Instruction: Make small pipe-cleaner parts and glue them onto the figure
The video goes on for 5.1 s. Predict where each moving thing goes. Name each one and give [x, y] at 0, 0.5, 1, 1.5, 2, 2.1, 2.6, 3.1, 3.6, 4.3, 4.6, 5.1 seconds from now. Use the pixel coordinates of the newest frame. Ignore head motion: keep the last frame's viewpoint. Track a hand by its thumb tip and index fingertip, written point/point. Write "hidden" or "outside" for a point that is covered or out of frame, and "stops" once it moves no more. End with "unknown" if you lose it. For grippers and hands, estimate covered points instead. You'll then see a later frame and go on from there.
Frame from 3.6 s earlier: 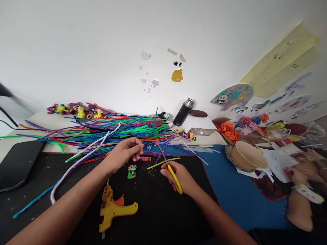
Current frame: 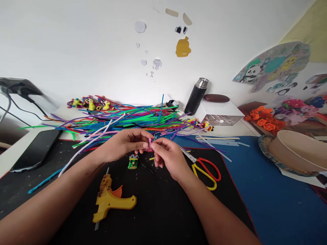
short pink pipe-cleaner piece: [150, 142] [151, 143] [150, 143] [149, 142] [147, 144] [147, 143] [146, 146] [165, 134] [163, 136] [151, 146] [161, 135] [182, 123]
left hand: [152, 145]/[153, 141] [154, 145]/[154, 143] [154, 145]/[154, 143] [151, 137]/[147, 144] [150, 139]/[146, 144] [150, 138]/[146, 144] [150, 141]/[144, 145] [162, 144]/[155, 147] [156, 137]/[149, 140] [157, 141]/[150, 145] [142, 121]/[140, 123] [93, 116]/[92, 119]
right hand: [150, 142]/[151, 148] [150, 143]/[151, 148] [149, 143]/[152, 149] [148, 143]/[150, 148] [148, 144]/[150, 149] [148, 143]/[150, 148] [147, 145]/[150, 151] [166, 130]/[166, 136] [162, 133]/[163, 139] [150, 146]/[151, 150] [161, 135]/[161, 139] [181, 122]/[180, 130]

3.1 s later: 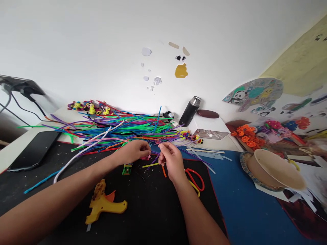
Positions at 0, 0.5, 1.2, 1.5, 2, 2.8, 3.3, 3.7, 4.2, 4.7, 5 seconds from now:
short pink pipe-cleaner piece: [159, 146] [156, 147] [146, 155] [155, 146] [174, 137] [164, 142] [157, 143] [156, 146] stops
long pink pipe cleaner: hidden hidden hidden hidden [117, 141] [120, 140] [122, 132] [120, 139] [117, 126] [86, 139] [129, 168]
left hand: [155, 154]/[149, 155] [150, 148]/[143, 150] [151, 152]/[145, 154] [140, 134]/[137, 134] [96, 126]/[94, 127] [109, 139]/[113, 139] [111, 133]/[109, 134] [123, 139]/[121, 136] [116, 129]/[118, 122] [95, 130]/[91, 137] [141, 153]/[140, 152]
right hand: [160, 143]/[159, 147] [156, 145]/[156, 149] [144, 156]/[145, 159] [155, 147]/[155, 150] [173, 137]/[172, 143] [162, 142]/[162, 147] [156, 145]/[156, 149] [154, 147]/[154, 151] stops

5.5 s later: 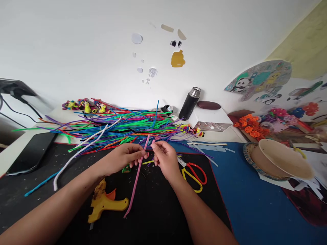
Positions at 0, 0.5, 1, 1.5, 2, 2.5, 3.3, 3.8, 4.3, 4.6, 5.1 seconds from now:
short pink pipe-cleaner piece: [154, 142] [152, 142] [151, 143] [150, 144] [148, 147] [145, 150] [142, 153] stops
long pink pipe cleaner: [137, 176] [135, 182] [132, 185] [131, 189] [133, 192] [139, 187] [138, 191] [129, 194] [131, 201] [139, 195] [143, 190]
left hand: [150, 153]/[143, 160] [152, 158]/[144, 165] [151, 160]/[145, 167] [151, 163]/[145, 169] [151, 164]/[145, 171] [146, 152]/[144, 153] [146, 153]/[142, 153] [143, 154]/[141, 153] [145, 154]/[141, 154] [144, 154]/[140, 154] [142, 149]/[138, 151]
right hand: [152, 143]/[152, 147] [151, 143]/[151, 148] [150, 144]/[150, 149] [148, 146]/[149, 151] [146, 148]/[148, 154] [143, 152]/[146, 157] [140, 154]/[142, 158] [139, 156]/[141, 160] [139, 156]/[141, 161] [140, 155]/[140, 160] [138, 157]/[139, 159]

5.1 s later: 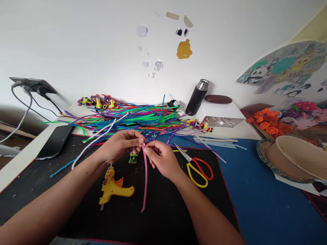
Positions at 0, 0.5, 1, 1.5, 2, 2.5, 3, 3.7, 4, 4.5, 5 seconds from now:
short pink pipe-cleaner piece: [144, 145] [145, 145] [144, 146] [145, 146] [122, 130] [115, 143] [109, 153] stops
long pink pipe cleaner: [146, 178] [146, 180] [150, 181] [150, 183] [150, 182] [149, 181] [149, 182] [150, 185] [152, 186] [152, 186] [144, 181]
left hand: [146, 140]/[143, 143] [147, 141]/[143, 144] [147, 142]/[143, 144] [147, 142]/[143, 145] [122, 128]/[120, 131] [115, 152]/[110, 154] [116, 143]/[115, 142] [134, 154]/[141, 155] [135, 154]/[140, 156] [137, 153]/[139, 155] [146, 145]/[141, 150]
right hand: [143, 148]/[144, 151] [142, 148]/[144, 152] [142, 148]/[145, 153] [142, 149]/[145, 153] [142, 153]/[145, 156] [142, 152]/[145, 156] [140, 155]/[143, 158] [138, 158]/[141, 160] [138, 157]/[141, 160] [137, 153]/[141, 157] [140, 150]/[143, 156]

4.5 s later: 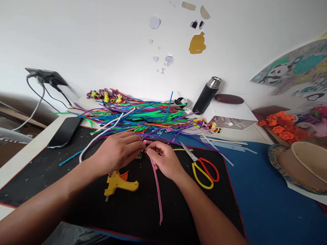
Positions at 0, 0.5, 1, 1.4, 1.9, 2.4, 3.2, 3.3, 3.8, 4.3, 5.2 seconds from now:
long pink pipe cleaner: [157, 182] [149, 177] [160, 177] [156, 172] [157, 168] [157, 176] [159, 171] [157, 164] [154, 158] [149, 160] [149, 162]
left hand: [143, 148]/[145, 151] [152, 141]/[147, 145] [146, 148]/[142, 151] [148, 143]/[145, 145] [147, 146]/[144, 149] [143, 150]/[140, 152] [148, 146]/[144, 148] [150, 140]/[147, 143] [156, 128]/[152, 132] [158, 130]/[153, 135] [158, 134]/[153, 138]
right hand: [143, 149]/[147, 153] [147, 146]/[149, 152] [147, 147]/[150, 151] [146, 146]/[149, 151] [147, 147]/[148, 151] [145, 153]/[146, 159] [148, 145]/[149, 150] [150, 143]/[151, 148] [154, 139]/[153, 146] [148, 143]/[150, 149] [153, 140]/[154, 144]

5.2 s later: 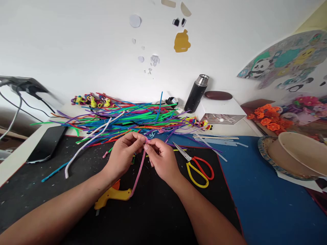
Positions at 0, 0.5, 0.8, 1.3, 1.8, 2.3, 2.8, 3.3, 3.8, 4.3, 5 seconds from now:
long pink pipe cleaner: [141, 168] [134, 181] [140, 187] [140, 194] [141, 185] [137, 182] [141, 177] [139, 178] [150, 170] [147, 171] [143, 171]
left hand: [148, 137]/[144, 142] [149, 140]/[143, 145] [142, 143]/[143, 146] [142, 148]/[139, 153] [142, 149]/[139, 153] [143, 149]/[141, 152] [142, 145]/[137, 150] [141, 146]/[139, 150] [136, 162]/[133, 169] [136, 153]/[135, 156] [139, 149]/[134, 153]
right hand: [143, 144]/[145, 148] [143, 145]/[145, 153] [144, 143]/[145, 154] [140, 149]/[140, 159] [139, 148]/[140, 158] [139, 149]/[140, 158] [137, 151]/[137, 155] [136, 160]/[139, 164] [139, 160]/[142, 167] [138, 155]/[140, 163] [139, 156]/[140, 162]

